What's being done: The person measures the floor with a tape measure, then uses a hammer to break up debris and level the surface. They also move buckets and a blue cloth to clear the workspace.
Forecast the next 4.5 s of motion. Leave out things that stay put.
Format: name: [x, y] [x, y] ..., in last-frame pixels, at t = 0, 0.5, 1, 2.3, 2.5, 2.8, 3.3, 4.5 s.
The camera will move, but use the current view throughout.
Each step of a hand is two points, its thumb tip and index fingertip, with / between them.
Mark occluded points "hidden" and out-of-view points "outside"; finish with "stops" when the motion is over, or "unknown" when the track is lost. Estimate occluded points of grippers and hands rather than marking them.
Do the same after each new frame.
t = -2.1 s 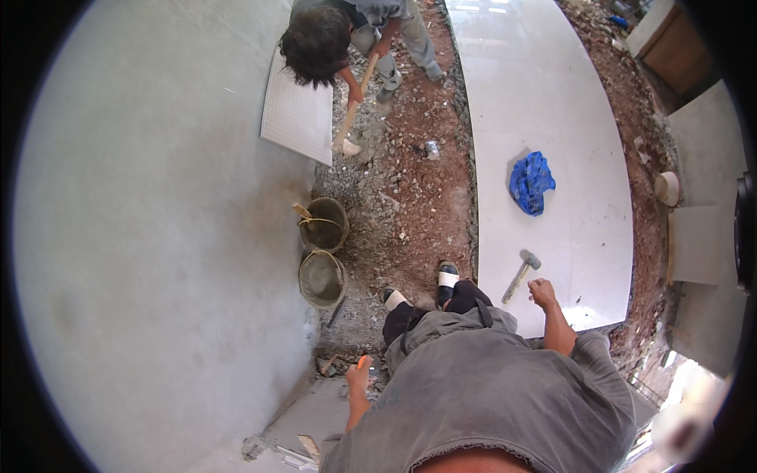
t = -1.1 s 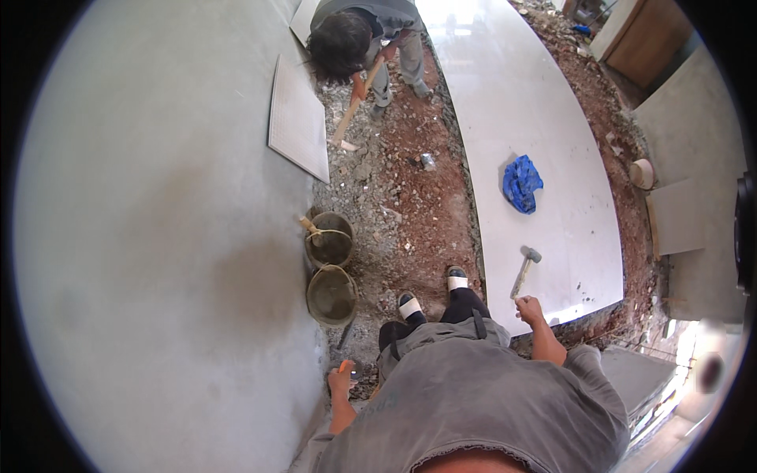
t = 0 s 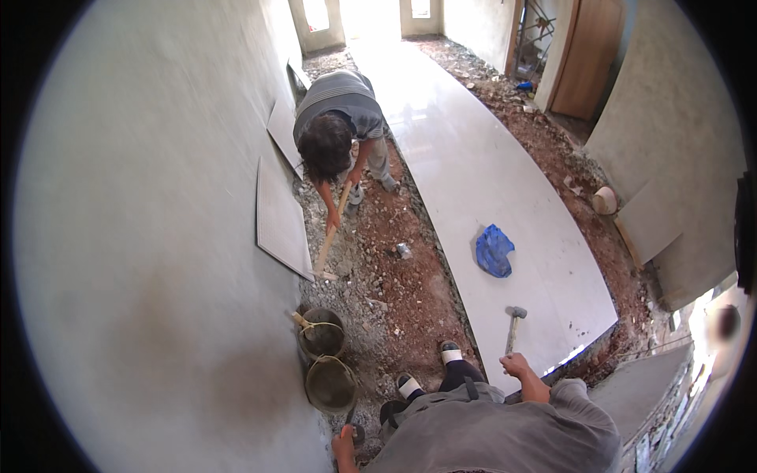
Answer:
orange and grey tape measure: [354, 433] [371, 399] [375, 405] [469, 358] [484, 351] [488, 351] [437, 390] [419, 369]
left hand: [349, 425]/[350, 432] [370, 394]/[369, 399] [371, 398]/[373, 405] [469, 355]/[463, 362] [486, 349]/[482, 356] [490, 345]/[484, 351] [432, 393]/[435, 387] [418, 367]/[416, 368]
right hand: [500, 360]/[502, 364] [490, 354]/[491, 356] [498, 353]/[499, 356] [491, 344]/[482, 344] [490, 347]/[482, 350] [494, 344]/[487, 347] [445, 388]/[440, 383] [290, 307]/[285, 305]

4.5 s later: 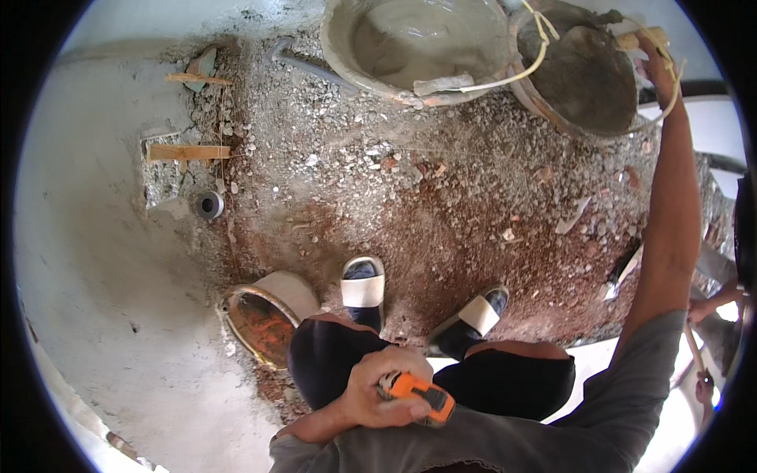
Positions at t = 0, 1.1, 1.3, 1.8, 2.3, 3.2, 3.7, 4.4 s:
orange and grey tape measure: [419, 396] [346, 421] [327, 417] [362, 425] [364, 434] [438, 383] [473, 383] [480, 335]
wooden-handled trowel: [601, 47] [310, 226] [302, 195] [439, 243] [495, 239] [529, 198] [593, 242] [595, 236]
left hand: [427, 411]/[424, 375] [345, 458]/[351, 419] [322, 457]/[332, 417] [355, 458]/[372, 424] [356, 464]/[377, 429] [442, 397]/[429, 360] [476, 390]/[467, 362] [492, 331]/[465, 314]
right hand: [644, 42]/[640, 34] [348, 255]/[358, 235] [322, 217]/[340, 201] [451, 271]/[464, 263] [495, 267]/[503, 269] [546, 229]/[545, 232] [585, 277]/[590, 268] [603, 257]/[597, 259]

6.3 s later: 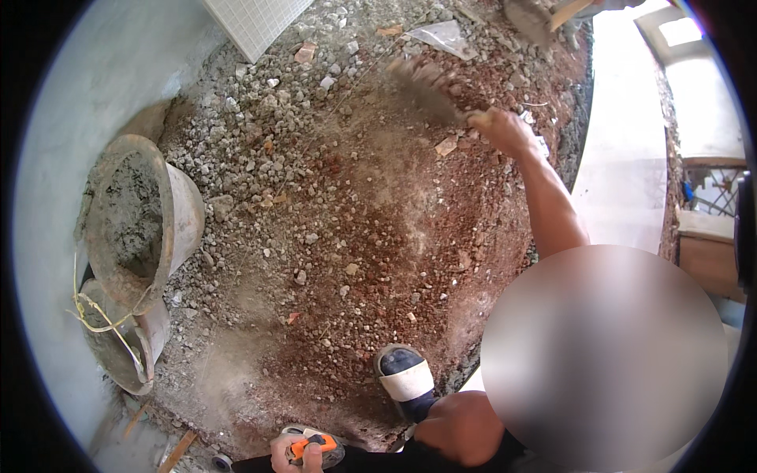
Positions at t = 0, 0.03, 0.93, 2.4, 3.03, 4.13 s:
orange and grey tape measure: [315, 447] [314, 445] [313, 469] outside outside [269, 449]
wooden-handled trowel: [440, 105] [448, 95] [492, 233] [388, 225] [476, 249] [373, 370]
left hand: [310, 443]/[295, 437] [309, 441]/[295, 435] [307, 465]/[295, 454] outside outside/[281, 472] [259, 413]/[261, 418]
right hand: [470, 118]/[483, 128] [471, 106]/[486, 121] [533, 240]/[539, 235] [418, 240]/[414, 227] [507, 293]/[513, 294] [355, 349]/[350, 357]

